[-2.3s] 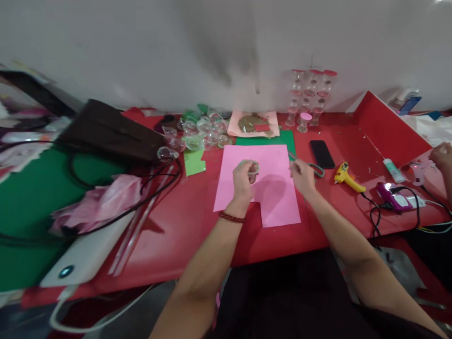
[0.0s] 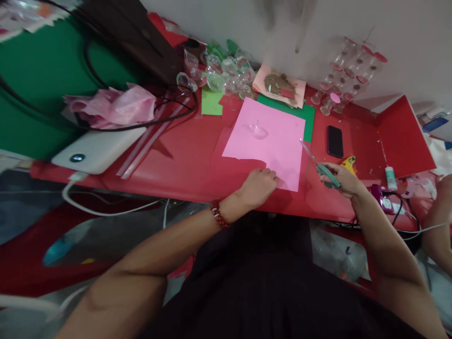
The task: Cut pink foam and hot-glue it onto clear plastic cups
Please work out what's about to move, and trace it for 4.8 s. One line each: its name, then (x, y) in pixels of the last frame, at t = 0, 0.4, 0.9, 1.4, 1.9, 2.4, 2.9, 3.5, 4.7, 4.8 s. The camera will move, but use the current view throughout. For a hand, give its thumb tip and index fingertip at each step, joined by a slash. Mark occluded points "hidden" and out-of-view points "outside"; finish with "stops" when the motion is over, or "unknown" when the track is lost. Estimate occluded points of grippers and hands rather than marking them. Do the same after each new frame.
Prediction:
green-handled scissors: (321, 169) (313, 175) (314, 175) (296, 197) (287, 190) (286, 189) (279, 181) (274, 177) (267, 169) (268, 167)
large pink foam sheet: (269, 143) (269, 142) (274, 140) (256, 144) (258, 146) (258, 146) (262, 146) (259, 145) (261, 139) (261, 136)
left hand: (269, 184)/(273, 188) (270, 177)/(262, 172) (262, 169)/(257, 161) (235, 171)/(233, 165) stops
right hand: (319, 178)/(317, 166) (308, 180)/(309, 171) (306, 185)/(308, 173) (295, 196)/(292, 203) (288, 185)/(285, 196) (282, 190)/(286, 195) (278, 177)/(280, 190) (267, 177)/(280, 183) (260, 176)/(271, 176) (263, 174)/(272, 174)

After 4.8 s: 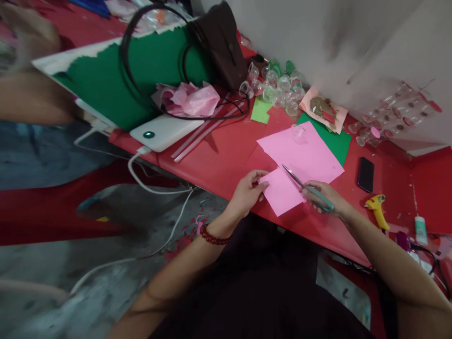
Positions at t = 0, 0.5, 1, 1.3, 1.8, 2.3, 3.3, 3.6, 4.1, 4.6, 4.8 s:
clear plastic cup: (300, 135) (300, 135) (311, 144) (317, 149) (317, 158) (313, 149) (325, 150) (329, 151) (335, 155) (333, 153) (325, 143)
green-handled scissors: (309, 189) (342, 171) (339, 170) (339, 170) (340, 169) (348, 170) (345, 174) (356, 172) (355, 174) (357, 173) (353, 175)
large pink foam sheet: (302, 154) (308, 166) stops
small pink foam piece: (283, 191) (302, 151) (314, 156) (320, 158) (322, 163) (322, 151) (333, 152) (337, 152) (342, 155) (343, 154) (334, 140)
left hand: (268, 183)/(268, 175) (299, 154)/(299, 141) unknown
right hand: (298, 193)/(302, 194) (328, 169)/(337, 167) (330, 167)/(337, 165) (331, 167)/(337, 164) (330, 166)/(337, 162) (343, 164)/(345, 163) (340, 167)/(336, 166) (346, 167)/(350, 166) (341, 170)/(350, 173) (346, 169)/(352, 168) (342, 170)/(346, 165)

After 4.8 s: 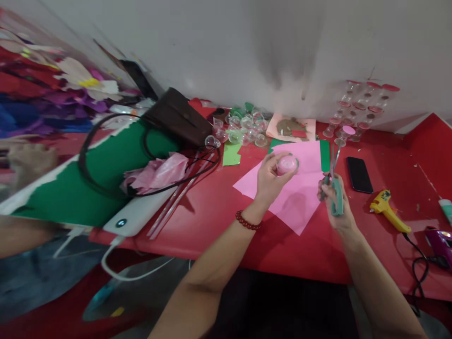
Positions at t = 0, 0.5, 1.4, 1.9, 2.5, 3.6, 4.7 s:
clear plastic cup: (287, 166) (279, 160) (285, 165) (284, 164) (291, 169) hidden (304, 180)
green-handled scissors: (334, 186) (316, 194) (306, 196) (307, 195) (315, 191) (295, 197) (308, 205)
small pink foam piece: (299, 157) (291, 148) (293, 152) (293, 152) (300, 157) hidden (303, 183)
left hand: (296, 171)/(290, 154) (291, 165)/(280, 148) (294, 169)/(285, 155) (295, 168)/(286, 154) (302, 175)/(295, 159) unknown
right hand: (319, 185)/(324, 176) (305, 194)/(304, 189) (298, 196)/(298, 191) (296, 196)/(300, 191) (305, 191)/(306, 188) (297, 205)/(294, 200) (311, 185)/(312, 186)

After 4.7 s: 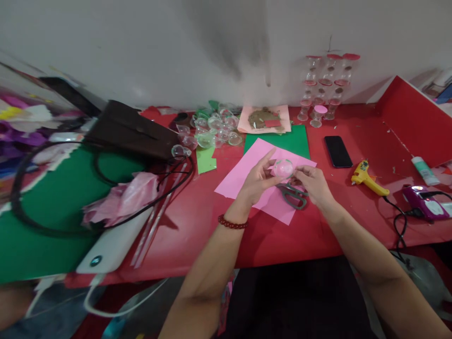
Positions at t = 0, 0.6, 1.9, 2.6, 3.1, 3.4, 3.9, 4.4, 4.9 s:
clear plastic cup: (283, 169) (284, 171) (261, 165) (264, 161) (267, 159) (275, 164) stops
yellow hot glue gun: (365, 177) (365, 177) (365, 177) (358, 148) (304, 163) (306, 166) stops
left hand: (285, 179)/(276, 149) (282, 176)/(279, 154) (252, 151)/(260, 152) (259, 151)/(265, 147) (263, 156)/(265, 149) (272, 161)/(272, 155) stops
right hand: (291, 172)/(292, 173) (290, 171)/(293, 173) (322, 171)/(321, 161) (341, 161)/(340, 157) (301, 172)/(296, 177) (304, 173)/(299, 180) (306, 169)/(303, 181) (302, 169)/(304, 179) (300, 172)/(302, 180)

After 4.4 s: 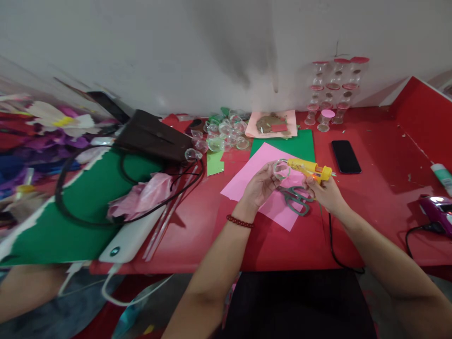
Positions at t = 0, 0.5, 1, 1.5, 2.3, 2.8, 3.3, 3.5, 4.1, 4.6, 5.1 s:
clear plastic cup: (280, 170) (280, 171) (278, 171) (278, 169) (275, 166) (269, 162) stops
yellow hot glue gun: (311, 170) (308, 173) (305, 175) (303, 177) (303, 179) (304, 177) (306, 175) stops
left hand: (276, 166)/(279, 162) (277, 168)/(278, 162) (277, 168)/(278, 161) (275, 165)/(276, 159) (271, 162)/(272, 157) (266, 162)/(263, 153) (267, 162)/(259, 148) (267, 162)/(259, 148) (266, 161)/(261, 150) stops
right hand: (304, 174)/(306, 184) (301, 177)/(305, 185) (297, 183)/(303, 189) (294, 186)/(295, 187) (294, 187)/(292, 185) (296, 184)/(294, 184) (298, 183)/(301, 187) stops

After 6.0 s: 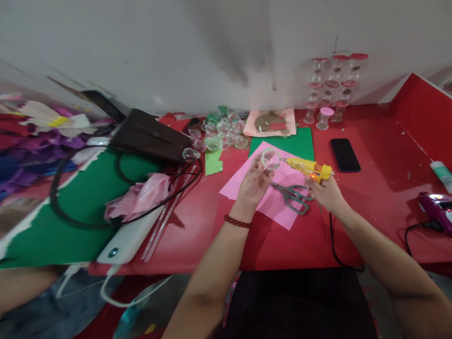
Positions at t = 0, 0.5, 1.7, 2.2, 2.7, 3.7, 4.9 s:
clear plastic cup: (269, 161) (272, 162) (282, 169) (281, 170) (280, 169) (276, 170) (268, 167)
left hand: (266, 162)/(263, 155) (268, 161)/(267, 153) (277, 167)/(278, 160) (279, 167)/(278, 161) (277, 166)/(278, 160) (269, 162)/(275, 163) (257, 158)/(267, 162)

